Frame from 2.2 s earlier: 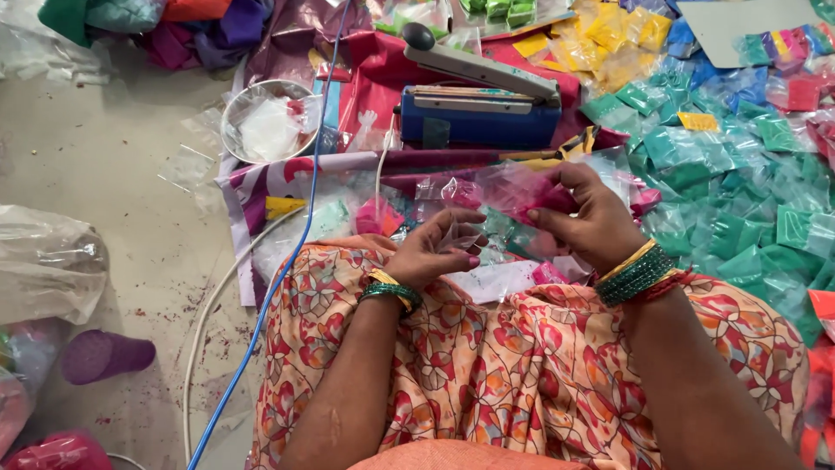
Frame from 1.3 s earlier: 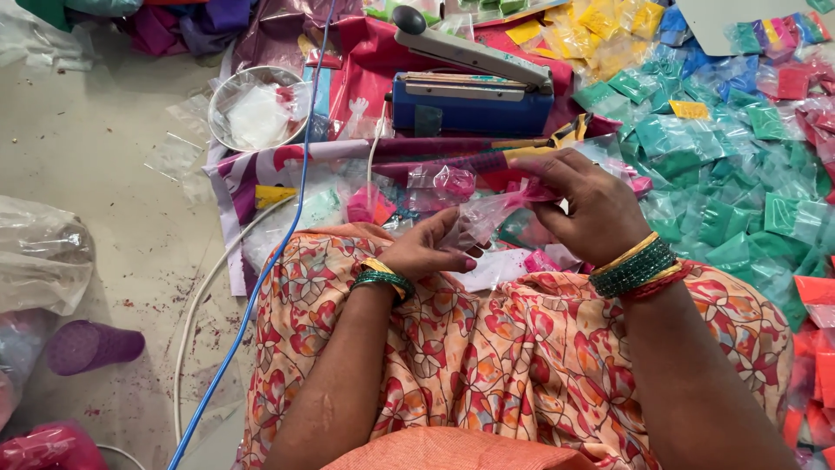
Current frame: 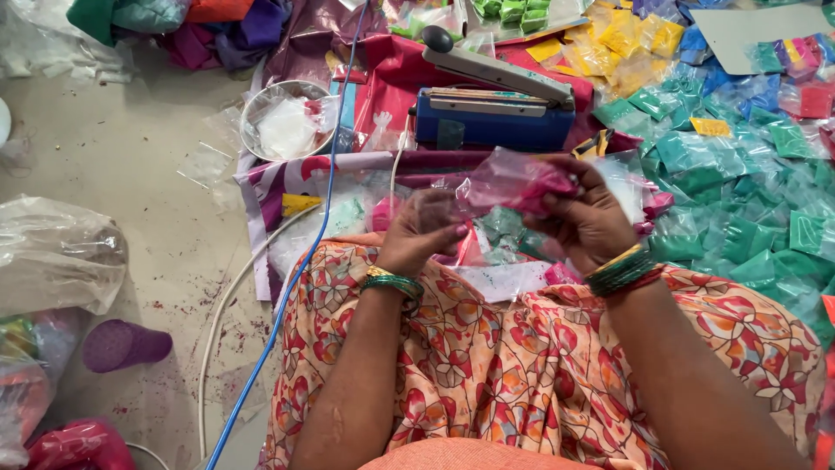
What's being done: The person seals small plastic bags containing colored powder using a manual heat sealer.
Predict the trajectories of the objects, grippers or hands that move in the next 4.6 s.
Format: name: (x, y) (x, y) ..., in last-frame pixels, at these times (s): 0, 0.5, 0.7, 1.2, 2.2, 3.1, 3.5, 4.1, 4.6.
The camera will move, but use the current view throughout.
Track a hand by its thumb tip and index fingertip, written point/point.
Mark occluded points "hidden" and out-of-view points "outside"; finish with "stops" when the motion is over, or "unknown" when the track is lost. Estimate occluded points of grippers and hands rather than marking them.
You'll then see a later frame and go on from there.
small clear sachet for pink powder: (437, 213) (460, 234) (459, 232) (463, 242) (469, 252) (471, 248) (460, 236) (438, 209) (432, 221)
larger clear bag of pink powder: (519, 184) (537, 189) (534, 191) (519, 217) (496, 221) (510, 215) (513, 196) (508, 207) (482, 244)
left hand: (462, 230)/(453, 197) (479, 266)/(484, 218) (477, 263)/(481, 216) (478, 263)/(487, 221) (487, 283)/(505, 232) (485, 283)/(505, 229) (469, 268)/(487, 220) (447, 237)/(453, 189) (403, 212)/(453, 185)
right hand: (549, 201)/(553, 164) (562, 197)/(559, 153) (562, 201)/(556, 155) (577, 227)/(544, 179) (554, 216)/(535, 174) (560, 208)/(547, 167) (559, 202)/(563, 172) (503, 228)/(498, 216) (482, 255)/(477, 246)

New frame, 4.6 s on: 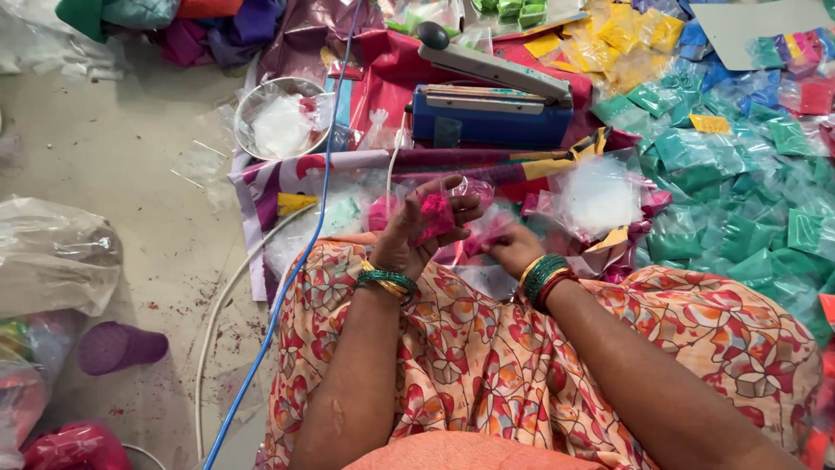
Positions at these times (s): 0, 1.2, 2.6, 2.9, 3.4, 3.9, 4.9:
small clear sachet for pink powder: (436, 211) (442, 208) (504, 187) (509, 190) (501, 194) (494, 195) (470, 201)
larger clear bag of pink powder: (485, 235) (461, 244) (449, 223) (455, 226) stops
left hand: (408, 201)/(456, 176) (449, 206)/(457, 183) (439, 224)/(435, 201) (440, 229)/(446, 223) (443, 235)/(451, 230) stops
right hand: (484, 248)/(479, 239) (495, 220)/(492, 204) (516, 192)/(516, 172) (514, 193)/(516, 174) (499, 200)/(504, 182) (494, 204)/(491, 182) (484, 211)/(468, 187)

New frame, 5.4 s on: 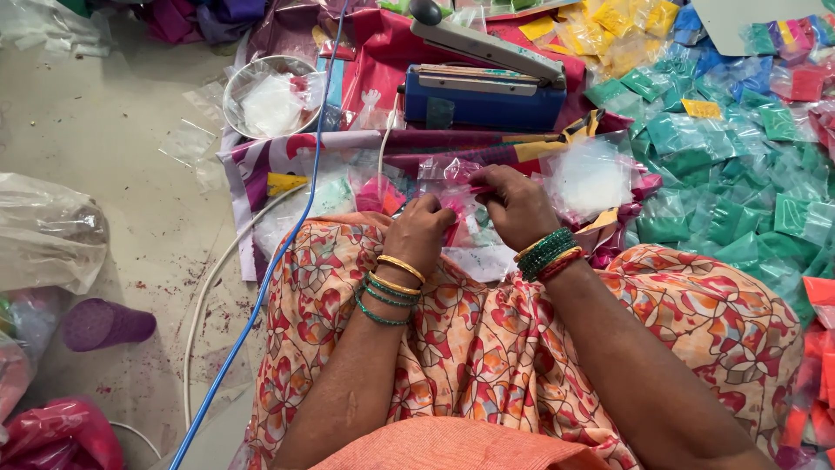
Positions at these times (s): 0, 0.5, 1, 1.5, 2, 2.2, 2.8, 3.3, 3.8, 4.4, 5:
small clear sachet for pink powder: (475, 191) (488, 184) (493, 184) (499, 190) (494, 177) (471, 185) (494, 181) (483, 190) (459, 195) (461, 197) (504, 174)
left hand: (443, 224)/(450, 221) (441, 225)/(448, 221) (439, 223)/(446, 218) (433, 222)/(443, 209) (438, 220)/(446, 214) (441, 219)/(448, 215) (435, 218)/(444, 212) (450, 208)/(437, 194) (447, 188)/(445, 189) (431, 179)/(432, 174) (427, 209)/(434, 185)
right hand: (491, 200)/(474, 178) (498, 195)/(484, 174) (494, 193)/(488, 175) (503, 188)/(502, 177) (491, 182)/(491, 167) (480, 191)/(472, 171) (489, 183)/(487, 170) (497, 187)/(489, 178) (478, 198)/(474, 190) (474, 193)/(462, 188) (504, 176)/(507, 165)

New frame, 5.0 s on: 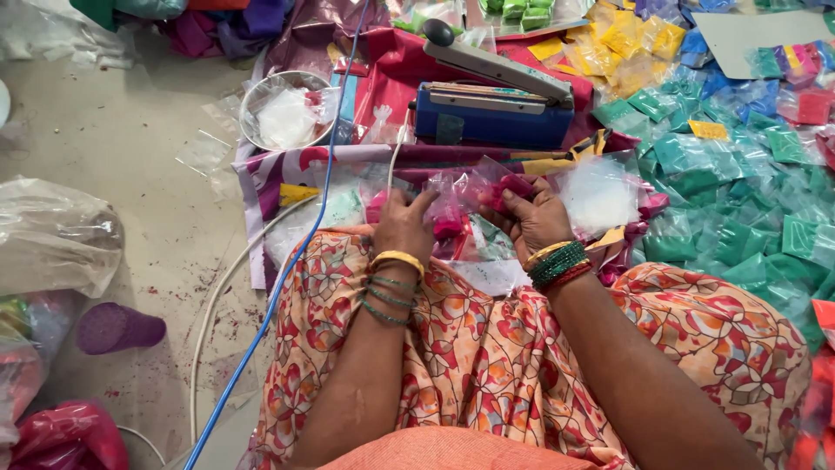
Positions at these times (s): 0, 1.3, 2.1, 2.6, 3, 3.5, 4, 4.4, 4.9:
small clear sachet for pink powder: (506, 188) (469, 199) (507, 193) (478, 206) (460, 218) (473, 226) (469, 231) (463, 219) (462, 220)
left hand: (429, 222)/(437, 197) (446, 231)/(452, 225) (425, 222)/(433, 214) (469, 210)/(460, 197) (459, 208)/(459, 202) (455, 210)/(457, 211) (458, 221)/(460, 213) (456, 218)/(456, 210) (450, 215)/(448, 209)
right hand: (506, 189)/(509, 179) (486, 203)/(478, 186) (513, 190)/(511, 185) (508, 199)/(496, 197) (482, 212)/(479, 202) (494, 204)/(490, 203) (491, 201)/(490, 203) (479, 216)/(476, 214) (486, 210)/(484, 210)

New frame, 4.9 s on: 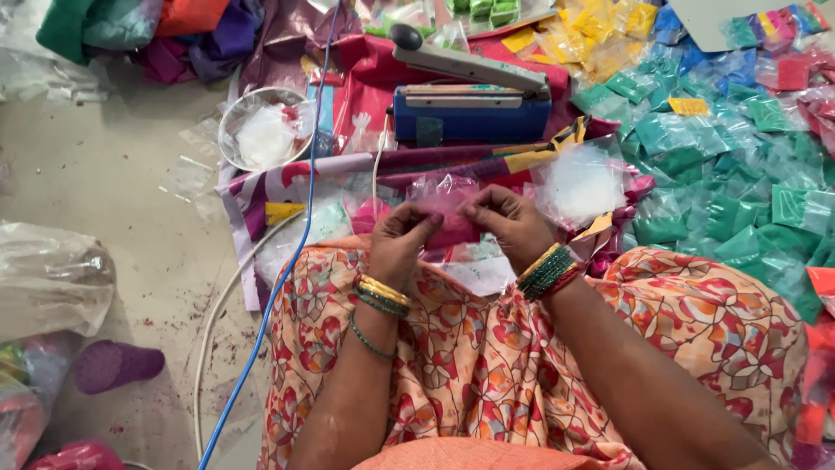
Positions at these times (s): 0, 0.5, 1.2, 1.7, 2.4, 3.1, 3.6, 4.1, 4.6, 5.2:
small clear sachet for pink powder: (450, 222) (461, 215) (459, 152) (472, 138) (480, 140) (479, 141) (479, 141) (474, 144) (463, 145) (456, 156)
blue heat sealer with grey lever: (471, 107) (471, 107) (471, 107) (474, 135) (475, 146) (472, 139) (478, 102) stops
left hand: (437, 218)/(435, 212) (438, 214)/(431, 195) (445, 41)/(431, 17) (455, 49)/(426, 46) (441, 75)/(404, 54) (451, 72)/(415, 46) (437, 74)/(410, 20) (351, 299)/(314, 270) (353, 278)/(328, 251) (388, 263)/(358, 235)
right hand: (472, 211)/(470, 211) (466, 229)/(460, 216) (467, 151)/(464, 152) (482, 138)/(480, 135) (483, 140)/(483, 139) (485, 171)/(487, 158) (482, 155)/(478, 158) (490, 139)/(483, 147) (487, 142)/(486, 137) (482, 163)/(485, 154)

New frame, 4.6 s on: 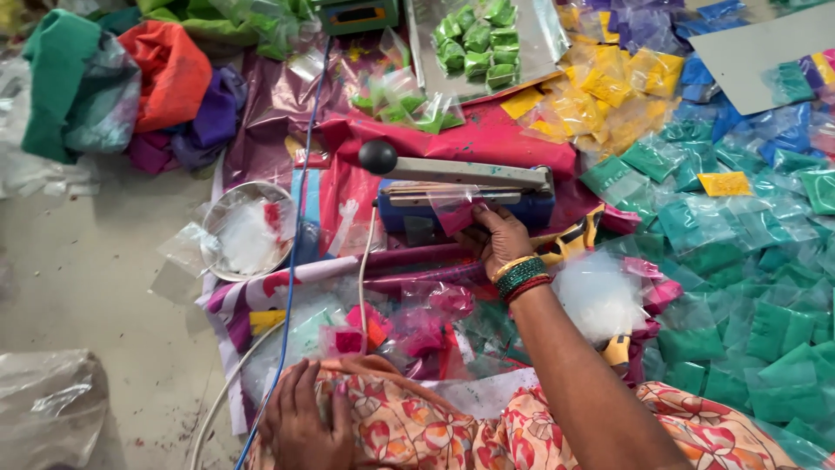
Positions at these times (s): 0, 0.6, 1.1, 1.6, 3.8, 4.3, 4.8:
small clear sachet for pink powder: (455, 210) (441, 245) (466, 313) (460, 324) hidden hidden hidden
left hand: (340, 391)/(310, 364) (375, 374)/(341, 344) (452, 329)/(453, 317) (448, 322)/(452, 316) (386, 301)/(378, 292) (372, 298)/(379, 306) (394, 299)/(406, 305)
right hand: (481, 209)/(480, 202) (470, 259)/(472, 245) (494, 337)/(498, 323) (472, 320)/(470, 312) outside (507, 318)/(509, 296) (609, 258)/(613, 223)

